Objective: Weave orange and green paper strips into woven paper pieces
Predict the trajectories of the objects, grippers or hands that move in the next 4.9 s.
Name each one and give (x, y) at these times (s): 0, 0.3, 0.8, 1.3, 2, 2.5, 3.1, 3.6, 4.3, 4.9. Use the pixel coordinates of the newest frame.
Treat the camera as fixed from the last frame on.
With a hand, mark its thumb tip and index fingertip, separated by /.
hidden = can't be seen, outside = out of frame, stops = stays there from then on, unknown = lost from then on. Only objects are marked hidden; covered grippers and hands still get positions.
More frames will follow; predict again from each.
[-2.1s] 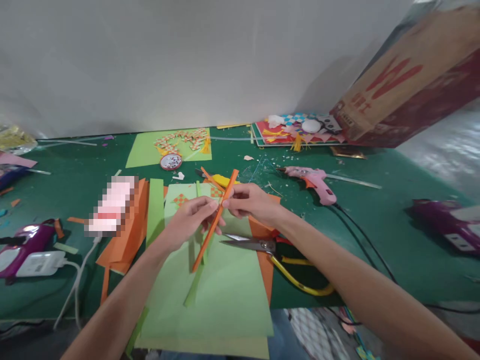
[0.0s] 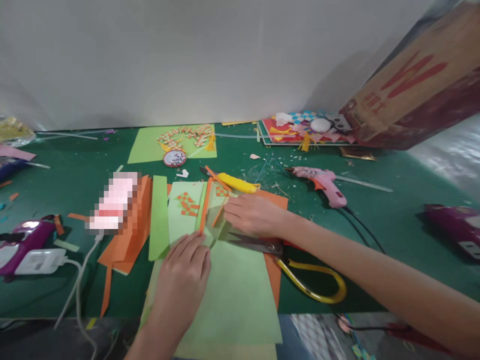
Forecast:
folded green paper strip: (215, 240) (216, 241) (234, 211) (234, 164) (228, 182) (238, 178) (246, 174) (241, 175) stops
left hand: (206, 250)/(211, 252) (206, 250)/(208, 253) (210, 231)/(209, 239) (234, 189)/(230, 191) (237, 196)/(232, 193) (239, 202)/(227, 197) (243, 204)/(228, 200) (242, 198)/(227, 199) stops
right hand: (226, 218)/(230, 220) (228, 227)/(227, 229) (257, 183)/(263, 192) (248, 168)/(239, 174) (238, 184)/(231, 184) (229, 195)/(237, 200) (232, 192)/(242, 195) (231, 192)/(243, 201) stops

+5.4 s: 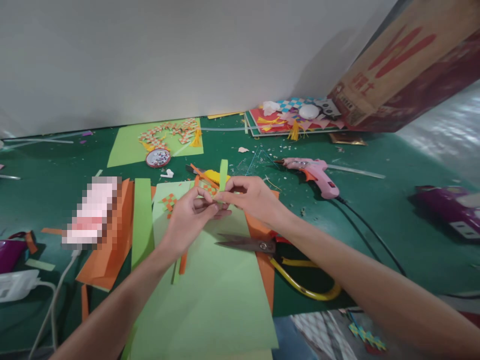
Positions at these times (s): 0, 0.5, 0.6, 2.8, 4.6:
folded green paper strip: (223, 177) (229, 184) (229, 184) (215, 187) hidden
left hand: (225, 202)/(209, 203) (222, 206)/(213, 207) (222, 207)/(213, 207) (218, 204)/(205, 208) (226, 220)/(250, 203)
right hand: (215, 194)/(226, 201) (221, 179)/(233, 187) (222, 177)/(234, 187) (226, 293)/(211, 298) (214, 211)/(209, 218)

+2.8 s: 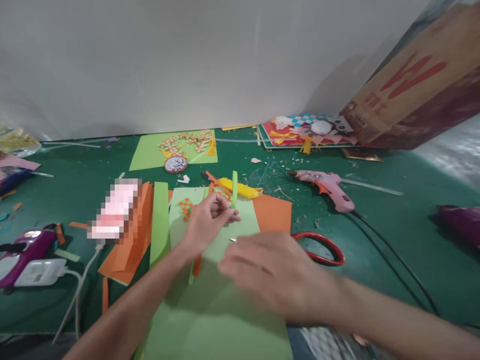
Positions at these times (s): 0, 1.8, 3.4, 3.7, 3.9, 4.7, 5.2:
folded green paper strip: (235, 191) hidden hidden hidden hidden (224, 189) (230, 196)
left hand: (237, 207)/(225, 210) (255, 216)/(276, 204) (287, 257)/(290, 252) (269, 244)/(288, 233) (250, 222)/(275, 206) (223, 189)/(222, 199) (233, 200)/(234, 209)
right hand: (243, 293)/(228, 296) (233, 214)/(226, 221) (246, 230)/(231, 231) (236, 214)/(219, 223) (221, 221)/(223, 236) (227, 201)/(235, 215) (235, 192)/(236, 200)

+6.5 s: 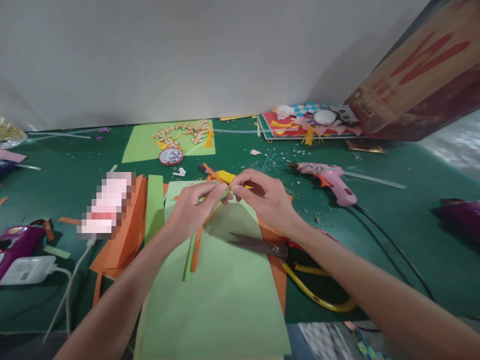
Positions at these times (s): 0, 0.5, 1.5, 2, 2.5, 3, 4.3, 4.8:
folded green paper strip: (225, 194) (220, 209) (228, 190) (231, 189) (233, 188) (231, 191) (241, 177) (247, 177)
right hand: (232, 186)/(233, 192) (233, 185)/(232, 191) (233, 184)/(234, 191) (234, 181)/(237, 192) (236, 178)/(240, 191) (229, 187)/(234, 196) (233, 181)/(244, 192) (227, 184)/(243, 197)

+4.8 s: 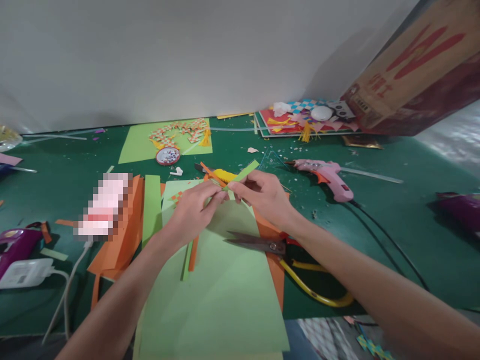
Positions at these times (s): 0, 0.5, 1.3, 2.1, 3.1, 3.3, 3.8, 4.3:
long orange paper strip: (193, 252) (193, 252) (193, 252) (193, 252) (193, 252) (194, 224) (188, 219) (218, 265)
folded green paper strip: (241, 175) (242, 175) (246, 172) (237, 175) (226, 209) (226, 214) stops
left hand: (223, 192)/(223, 206) (224, 193)/(225, 207) (223, 189)/(222, 203) (221, 189)/(221, 201) (199, 202)/(196, 208) (198, 206)/(196, 207) (195, 199)/(187, 197) (217, 232)/(204, 230)
right hand: (222, 183)/(239, 195) (223, 185)/(237, 194) (228, 180)/(241, 191) (255, 156)/(260, 165) (229, 194)/(224, 199) (232, 188)/(221, 187) (236, 200)/(229, 201) (256, 255)/(257, 243)

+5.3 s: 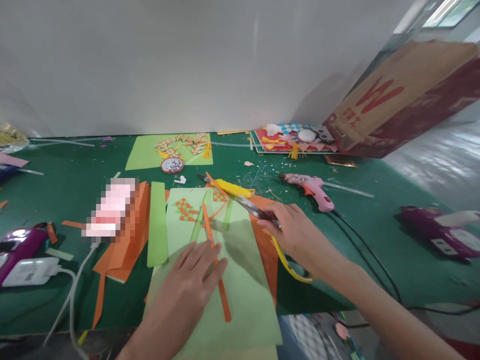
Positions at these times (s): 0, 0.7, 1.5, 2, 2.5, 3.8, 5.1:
long orange paper strip: (216, 262) (220, 256) (216, 261) (220, 261) (222, 263) (238, 237) (231, 230)
red and yellow handled scissors: (264, 214) (228, 161) stops
short orange paper strip: (218, 211) (218, 211) (221, 215) (216, 201) (226, 194) stops
yellow utility knife: (233, 188) (233, 188) (233, 188) (233, 188) (233, 188) (233, 188) (258, 187)
left hand: (208, 270)/(225, 262) (223, 278)/(227, 278) (206, 274)/(214, 272) (210, 270)/(216, 271) (211, 269)/(218, 270) (229, 250)/(234, 250) (227, 252)/(227, 240)
right hand: (261, 216)/(261, 219) (214, 161)/(216, 157) (228, 202)/(224, 208) (230, 207)/(225, 201) (236, 211)/(227, 211) (231, 209)/(223, 201) (260, 193)/(248, 173)

